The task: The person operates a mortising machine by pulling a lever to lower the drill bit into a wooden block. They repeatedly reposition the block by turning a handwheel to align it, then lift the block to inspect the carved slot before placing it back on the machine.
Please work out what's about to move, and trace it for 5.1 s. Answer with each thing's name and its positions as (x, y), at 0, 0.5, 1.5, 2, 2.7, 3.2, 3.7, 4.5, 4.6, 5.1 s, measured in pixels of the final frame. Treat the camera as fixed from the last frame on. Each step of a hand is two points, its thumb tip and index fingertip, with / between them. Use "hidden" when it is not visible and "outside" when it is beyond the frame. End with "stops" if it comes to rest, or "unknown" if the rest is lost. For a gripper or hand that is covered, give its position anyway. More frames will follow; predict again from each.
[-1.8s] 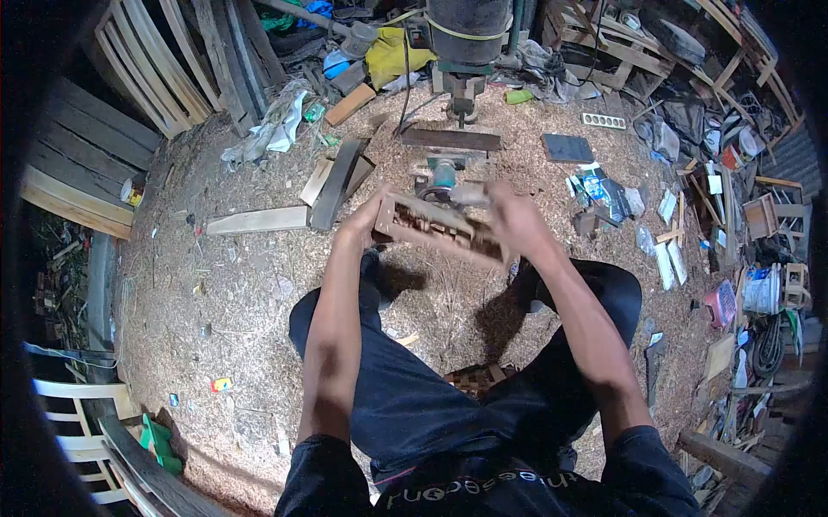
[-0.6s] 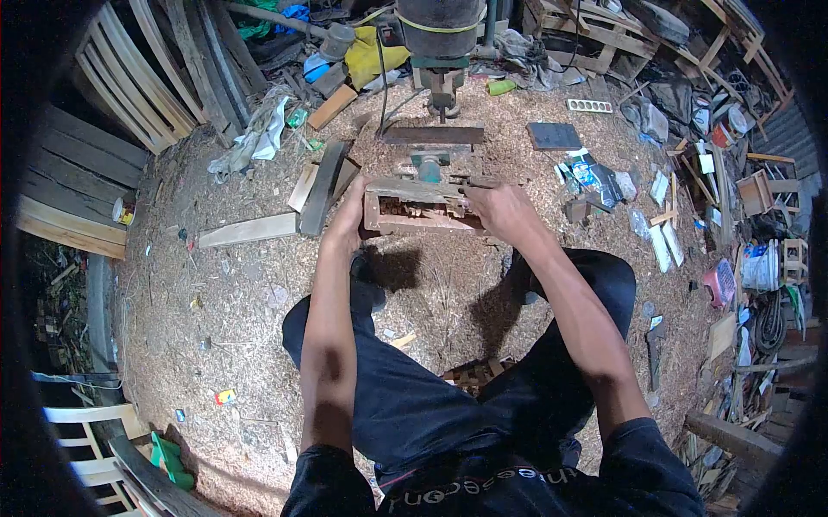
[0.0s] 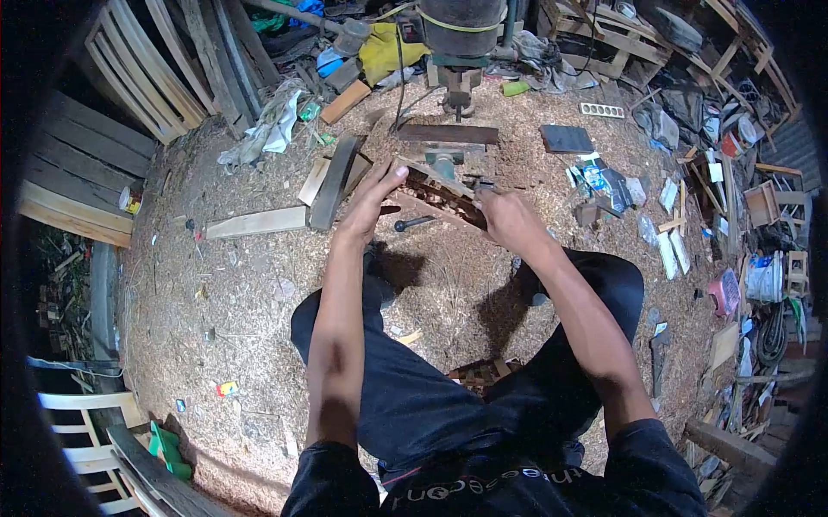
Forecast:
slotted wooden block: (439, 195) (441, 175) (451, 179) (459, 178) stops
left hand: (399, 171)/(392, 163) (369, 175)/(369, 137) (364, 153)/(385, 163) (380, 158)/(399, 173) (381, 159)/(401, 179) (380, 161)/(390, 174) (379, 161)/(388, 172) (379, 164)/(392, 176) (381, 168)/(392, 175) (383, 178)/(391, 171)
right hand: (483, 209)/(482, 202) (516, 156)/(516, 164) (528, 143)/(522, 157) (535, 143)/(528, 163) (531, 149)/(531, 163) (532, 151)/(521, 164) (532, 152)/(519, 167) (528, 161)/(517, 170) (530, 160)/(519, 165) (527, 164)/(524, 145)

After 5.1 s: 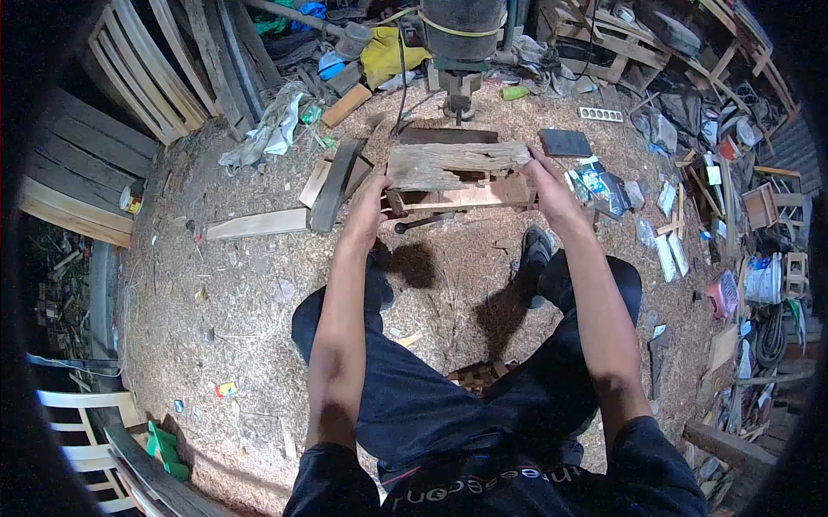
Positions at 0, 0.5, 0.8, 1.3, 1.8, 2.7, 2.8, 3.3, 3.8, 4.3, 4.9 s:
slotted wooden block: (458, 177) (456, 177) (461, 175) (464, 165) (471, 146) (495, 143) (508, 147) (505, 156) (477, 146) (471, 144) (467, 141)
left hand: (384, 178)/(392, 172) (382, 160)/(396, 173) (396, 170)/(404, 184) (412, 158)/(410, 175) (426, 148)/(427, 150) (456, 146)/(450, 142) (465, 148)/(460, 142) (445, 159)/(441, 156) (452, 153)/(435, 138) (443, 159)/(427, 141) (438, 161)/(423, 144)
right hand: (526, 165)/(523, 147) (527, 150)/(521, 166) (523, 159)/(515, 185) (519, 147)/(507, 157) (518, 141)/(510, 141) (542, 136)/(533, 147) (553, 143)/(543, 154) (549, 144)/(538, 163) (517, 133)/(515, 158) (514, 132)/(513, 152) (504, 136)/(501, 151)

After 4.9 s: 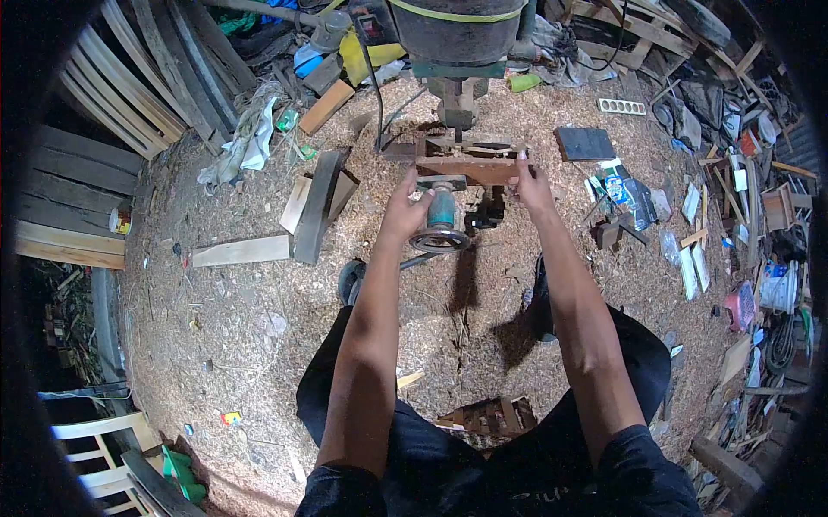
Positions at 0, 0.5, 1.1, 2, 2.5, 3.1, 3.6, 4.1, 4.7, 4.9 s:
left hand: (432, 192)/(412, 167) (424, 187)/(415, 176) (412, 217)/(420, 225) (410, 209)/(420, 218) (415, 205)/(408, 199) (401, 217)/(387, 216) (422, 196)/(419, 193) (421, 194)/(414, 191) (428, 196)/(422, 193) (399, 223)/(391, 221)
right hand: (519, 154)/(514, 170) (522, 153)/(519, 168) (448, 223)/(454, 231) (452, 215)/(447, 224) (469, 227)/(464, 224) (467, 224)/(453, 220) (476, 223)/(470, 221) (476, 224)/(466, 224) (478, 228)/(468, 228) (464, 211)/(438, 216)

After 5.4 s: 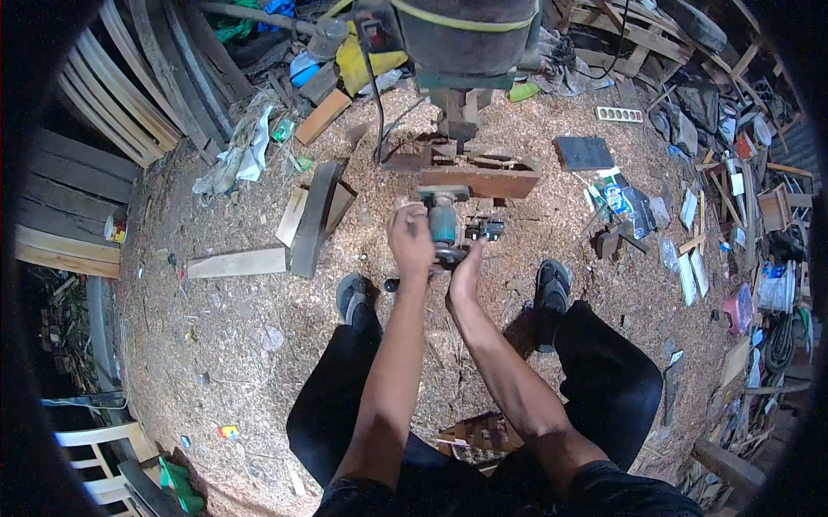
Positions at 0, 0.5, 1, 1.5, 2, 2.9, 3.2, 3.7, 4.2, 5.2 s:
left hand: (416, 214)/(417, 210) (428, 214)/(425, 208) (396, 227)/(407, 220) (418, 222)/(424, 241) (401, 227)/(412, 243) (420, 231)/(423, 242) stops
right hand: (484, 240)/(455, 242) (476, 237)/(453, 240) (453, 238)/(458, 237) (466, 239)/(455, 252) (476, 233)/(454, 251) (483, 235)/(480, 237) (482, 232)/(494, 229) (497, 234)/(477, 239) (503, 230)/(484, 234) (487, 230)/(487, 237)

